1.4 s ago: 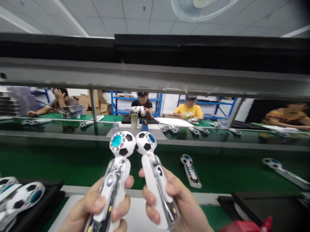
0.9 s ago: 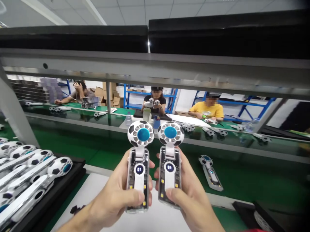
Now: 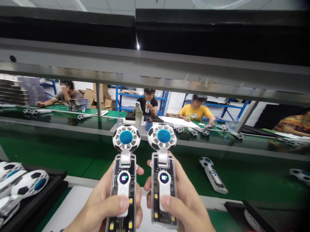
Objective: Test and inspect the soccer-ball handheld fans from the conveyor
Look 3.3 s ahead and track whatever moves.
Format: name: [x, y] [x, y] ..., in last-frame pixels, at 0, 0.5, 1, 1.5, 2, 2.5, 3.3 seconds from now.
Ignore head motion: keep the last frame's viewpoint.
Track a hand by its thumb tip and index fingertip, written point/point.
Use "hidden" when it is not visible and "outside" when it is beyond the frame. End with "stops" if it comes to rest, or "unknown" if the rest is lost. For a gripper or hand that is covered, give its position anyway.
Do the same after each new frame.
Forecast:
soccer-ball handheld fan: [124, 177] [39, 178] [72, 164] [99, 168] [109, 177] [110, 178] [113, 179]
soccer-ball handheld fan: [163, 175] [180, 170] [192, 166] [160, 162] [149, 176] stops
left hand: [130, 193]/[138, 170] [84, 152]/[76, 156] [100, 154]/[93, 157] [116, 163]/[110, 164] [123, 171]/[119, 173] [122, 179]/[117, 183] [126, 167]/[121, 168]

